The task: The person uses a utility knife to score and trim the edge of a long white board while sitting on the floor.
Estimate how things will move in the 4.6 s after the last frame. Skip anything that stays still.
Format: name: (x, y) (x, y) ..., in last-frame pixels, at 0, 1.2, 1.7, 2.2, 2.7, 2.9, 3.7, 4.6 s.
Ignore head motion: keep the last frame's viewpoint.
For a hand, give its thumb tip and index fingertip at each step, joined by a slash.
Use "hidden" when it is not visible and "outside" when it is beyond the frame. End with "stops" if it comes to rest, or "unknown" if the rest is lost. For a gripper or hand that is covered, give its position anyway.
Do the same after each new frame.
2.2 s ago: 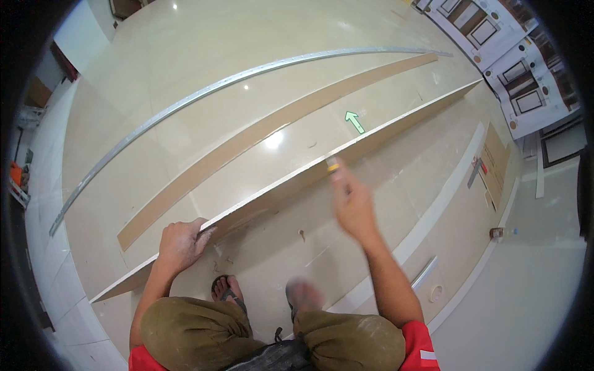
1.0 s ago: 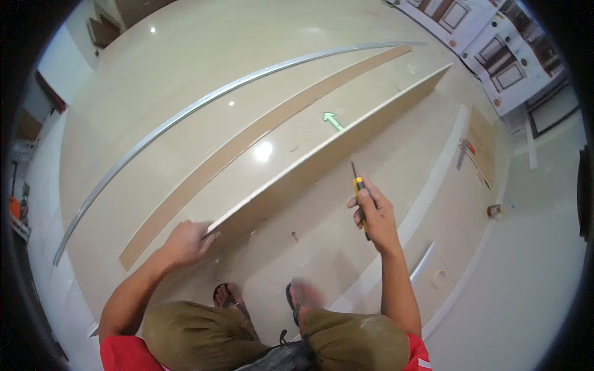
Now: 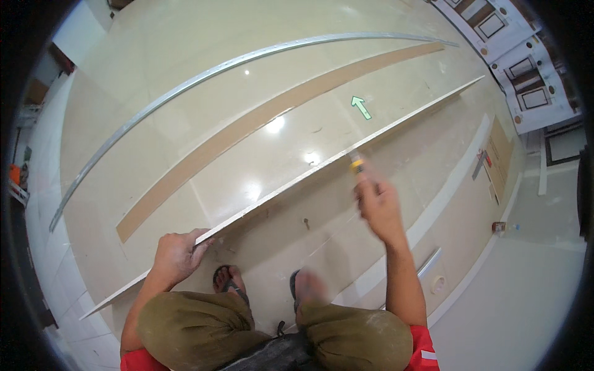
long white-edged board with brown backing: (288, 189) (277, 196) (277, 196) (269, 198) (274, 194) (283, 190) (319, 174) (309, 177)
yellow and black utility knife: (359, 170) (303, 194) (359, 168) (337, 178) (271, 225) (328, 181) (422, 127) (377, 149)
left hand: (208, 243)/(206, 233) (210, 240)/(208, 231) (210, 240)/(207, 233) (213, 239)/(210, 233) (212, 238)/(209, 229) (210, 236)/(206, 226) (248, 217)/(254, 198) (246, 216)/(250, 198)
right hand: (363, 178)/(359, 161) (315, 203)/(311, 183) (346, 182)/(346, 166) (336, 191)/(337, 170) (287, 227)/(284, 204) (332, 194)/(325, 176) (424, 124)/(419, 139) (381, 150)/(381, 161)

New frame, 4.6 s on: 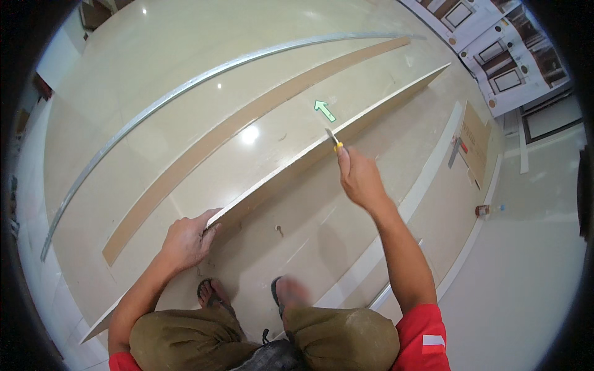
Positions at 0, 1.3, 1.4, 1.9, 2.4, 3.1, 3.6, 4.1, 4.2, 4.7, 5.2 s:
long white-edged board with brown backing: (273, 184) (273, 181) (276, 181) (277, 180) (266, 188) (256, 193) (256, 195) (274, 176) (280, 175) stops
yellow and black utility knife: (339, 148) (334, 150) (374, 124) (378, 115) (273, 205) (310, 169) (271, 199) (327, 173) (332, 162) (308, 160) (310, 157)
left hand: (216, 228)/(218, 210) (218, 227)/(219, 209) (218, 227)/(221, 209) (217, 227)/(219, 210) (216, 227)/(217, 211) (218, 225)/(218, 210) (218, 225)/(218, 209) (212, 220)/(207, 209) (211, 219)/(206, 209) (206, 222)/(204, 214) (208, 223)/(204, 215)
right hand: (342, 149)/(345, 160) (337, 154)/(342, 160) (371, 128)/(374, 137) (379, 115)/(380, 127) (273, 212)/(287, 212) (311, 170)/(320, 175) (268, 209)/(282, 211) (334, 157)/(322, 168) (347, 145)/(330, 153) (320, 141)/(305, 152) (322, 141)/(307, 151)

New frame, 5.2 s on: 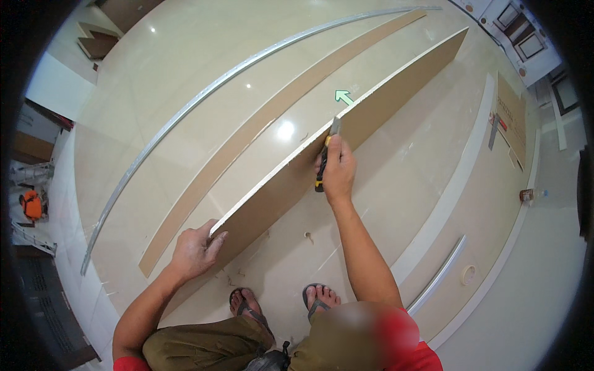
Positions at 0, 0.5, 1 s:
yellow and black utility knife: (326, 156) (304, 183) (315, 171)
right hand: (337, 136)/(322, 150) (311, 165)/(303, 180) (302, 168)/(307, 152)

